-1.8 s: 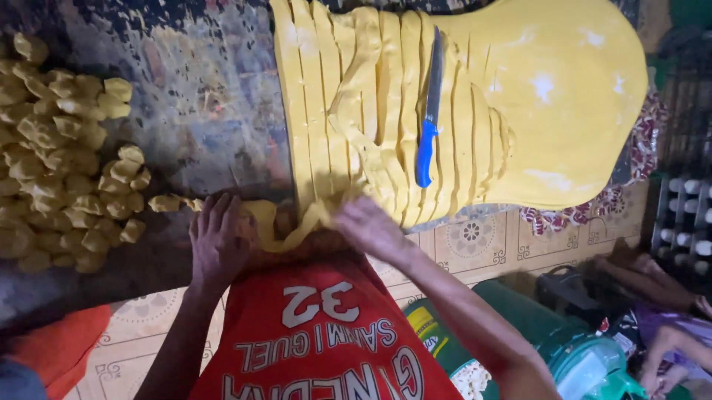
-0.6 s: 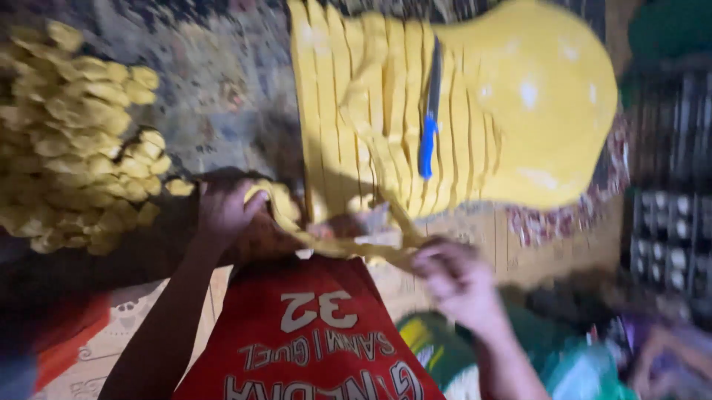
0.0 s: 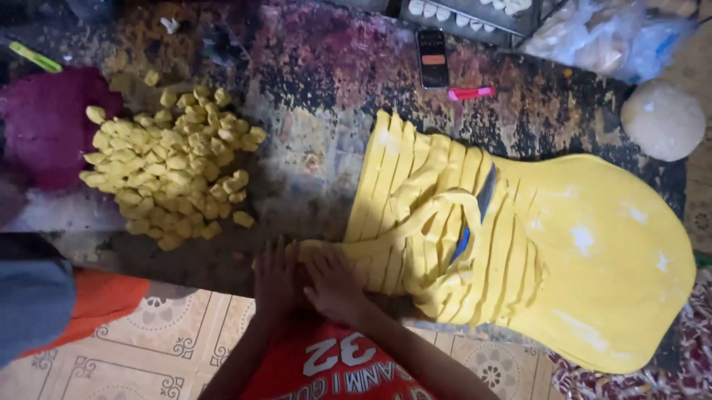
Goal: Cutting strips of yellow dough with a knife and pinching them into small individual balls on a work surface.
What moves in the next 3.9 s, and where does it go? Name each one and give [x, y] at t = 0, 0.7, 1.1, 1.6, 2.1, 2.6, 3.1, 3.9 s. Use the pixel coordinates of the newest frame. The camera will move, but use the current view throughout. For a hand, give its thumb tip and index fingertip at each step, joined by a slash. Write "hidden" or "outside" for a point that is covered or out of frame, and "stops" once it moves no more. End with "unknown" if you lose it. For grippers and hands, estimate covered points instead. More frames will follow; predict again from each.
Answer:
long yellow dough strip: [384, 240] [375, 239] [388, 237] [395, 229] [395, 229] [393, 231] [388, 230] [386, 235]
left hand: [305, 270]/[295, 244] [270, 269]/[259, 253] [268, 251]/[270, 268] [248, 218]/[223, 191] [280, 233]/[274, 249] [289, 253]/[288, 244] [266, 214]/[261, 228] [263, 214]/[261, 226]
right hand: [310, 279]/[309, 251] [285, 275]/[280, 262] [283, 279]/[272, 259] [277, 244]/[281, 235] [290, 260]/[296, 261] [292, 257]/[279, 230] [274, 265]/[288, 262] [289, 265]/[290, 260]

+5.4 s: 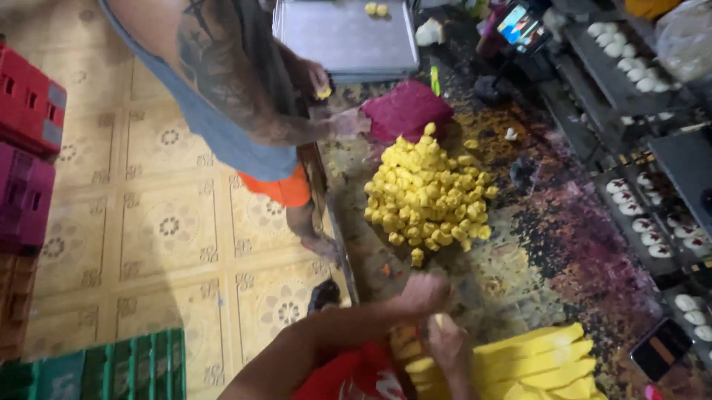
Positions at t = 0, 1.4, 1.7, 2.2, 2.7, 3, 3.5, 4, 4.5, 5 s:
long yellow dough strip: [445, 329] outside [501, 398] outside outside [494, 389] [482, 341] [487, 342] [493, 350] [505, 358]
left hand: [450, 288]/[436, 294] [445, 315]/[435, 316] [456, 288]/[464, 257] [455, 309]/[440, 303] [452, 336]/[469, 318] [454, 339]/[458, 325] [402, 293]/[397, 293] [426, 280]/[412, 288] [429, 312]/[416, 312] [439, 278]/[448, 245]
right hand: [431, 325]/[435, 332] [434, 336]/[437, 337] [449, 322]/[446, 311] [439, 339]/[442, 332] outside outside [433, 336]/[445, 319] [413, 320]/[413, 322] [411, 325]/[420, 305] [425, 306]/[424, 304]

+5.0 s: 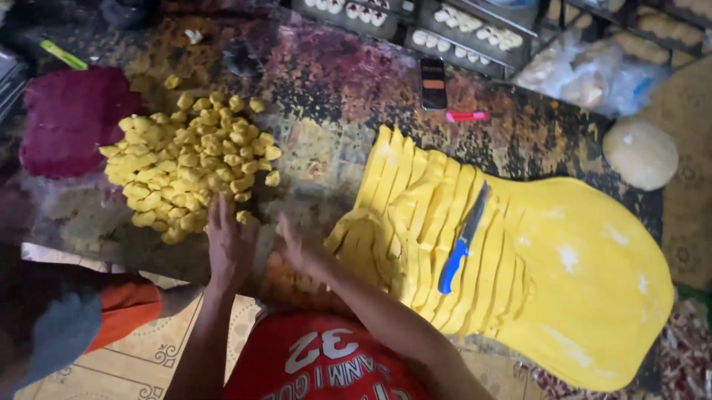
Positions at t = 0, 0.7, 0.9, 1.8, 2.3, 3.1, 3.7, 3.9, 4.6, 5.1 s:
long yellow dough strip: [356, 217] [360, 216] [359, 217] [337, 242] [339, 262] [339, 262] [286, 256] [320, 269] [308, 273] [326, 272]
left hand: [255, 229]/[227, 201] [251, 207]/[230, 204] [291, 257]/[287, 244] [283, 245]/[280, 256] [250, 235]/[229, 210] [258, 231]/[236, 208] [261, 219]/[256, 235] [251, 217]/[226, 200] [252, 202]/[235, 197] [299, 244]/[292, 254]
right hand: [272, 257]/[274, 253] [289, 246]/[286, 237] [292, 258]/[283, 243] [284, 275]/[279, 250] [278, 244]/[280, 240] [280, 245]/[275, 239] [269, 268]/[281, 266] [274, 242]/[280, 238] [273, 260]/[281, 256] [312, 262]/[304, 253]

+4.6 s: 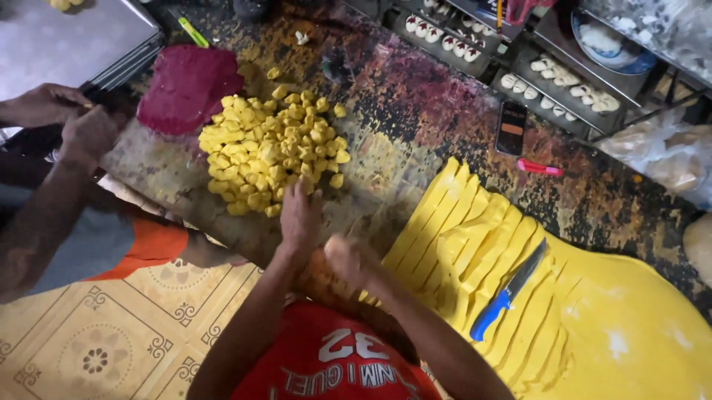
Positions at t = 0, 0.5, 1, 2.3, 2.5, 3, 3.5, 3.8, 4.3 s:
long yellow dough strip: [358, 278] [368, 281] hidden [363, 279] [385, 294] [384, 283] [380, 279] [384, 283] [391, 288]
left hand: [323, 197]/[309, 188] [350, 247]/[340, 255] [349, 283]/[347, 276] [356, 227]/[339, 234] [349, 253]/[344, 219] [383, 270]/[374, 277] [365, 226]/[357, 224] [384, 290]/[384, 280] [391, 278]/[388, 278]
right hand: [328, 256]/[335, 255] [356, 268]/[351, 257] [356, 270]/[353, 240] [356, 281]/[358, 283] [365, 263]/[368, 245] [378, 295]/[382, 271] [358, 287]/[360, 285] [372, 292]/[369, 273] [387, 298]/[396, 281]

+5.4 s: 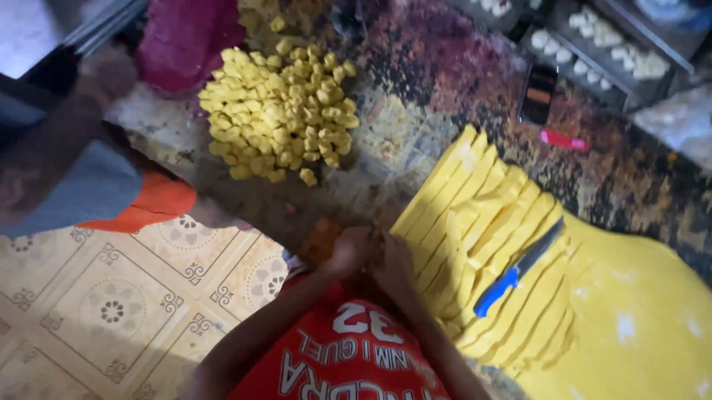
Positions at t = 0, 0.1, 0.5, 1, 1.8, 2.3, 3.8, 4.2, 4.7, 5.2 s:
long yellow dough strip: [378, 247] [379, 244] [381, 231] [399, 221] [431, 282] [402, 259] hidden hidden hidden hidden
yellow dough strip: [456, 228] [456, 228] [456, 228] [456, 228] [456, 228] [456, 228] [455, 232] [466, 221] [445, 226] [411, 229]
left hand: [379, 231]/[371, 241] [383, 231]/[373, 241] [378, 189]/[368, 203] [350, 195]/[352, 185] [356, 191]/[349, 185] [395, 245]/[391, 248] [535, 198]/[552, 166] [545, 189]/[548, 180] [467, 177]/[472, 168] [443, 225]/[443, 206]
right hand: [369, 259]/[379, 235] [372, 257]/[376, 240] [364, 238]/[371, 240] [376, 223]/[393, 196] [357, 258]/[362, 259] [399, 276]/[403, 250] [526, 288]/[525, 282] [566, 203]/[573, 190] [543, 202]/[554, 187] [525, 278]/[557, 260]

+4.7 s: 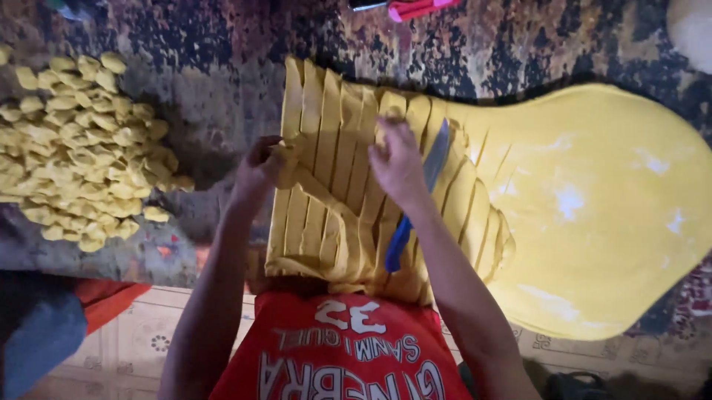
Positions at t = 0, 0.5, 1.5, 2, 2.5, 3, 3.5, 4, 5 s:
blue-handled knife: [418, 196] [419, 196] [394, 266] [377, 308] [350, 273] [401, 245] [405, 239] stops
yellow dough strip: [323, 194] [289, 218] [270, 248] [267, 245] [263, 255] [248, 259] [263, 240] [252, 277] [247, 249]
left hand: [277, 156]/[283, 139] [291, 217]/[278, 197] [320, 317]/[316, 305] [337, 307]/[333, 291] [303, 335]/[308, 321] [256, 294]/[257, 267] [213, 203]/[191, 191] [156, 301]/[154, 293] [250, 262]/[242, 257]
right hand: [369, 149]/[373, 123] [390, 242]/[420, 205] [373, 331]/[385, 301] [342, 376]/[358, 351] [324, 352]/[330, 321] [351, 326]/[364, 309] [306, 260]/[300, 237] [321, 275]/[320, 262] [272, 234]/[270, 224]

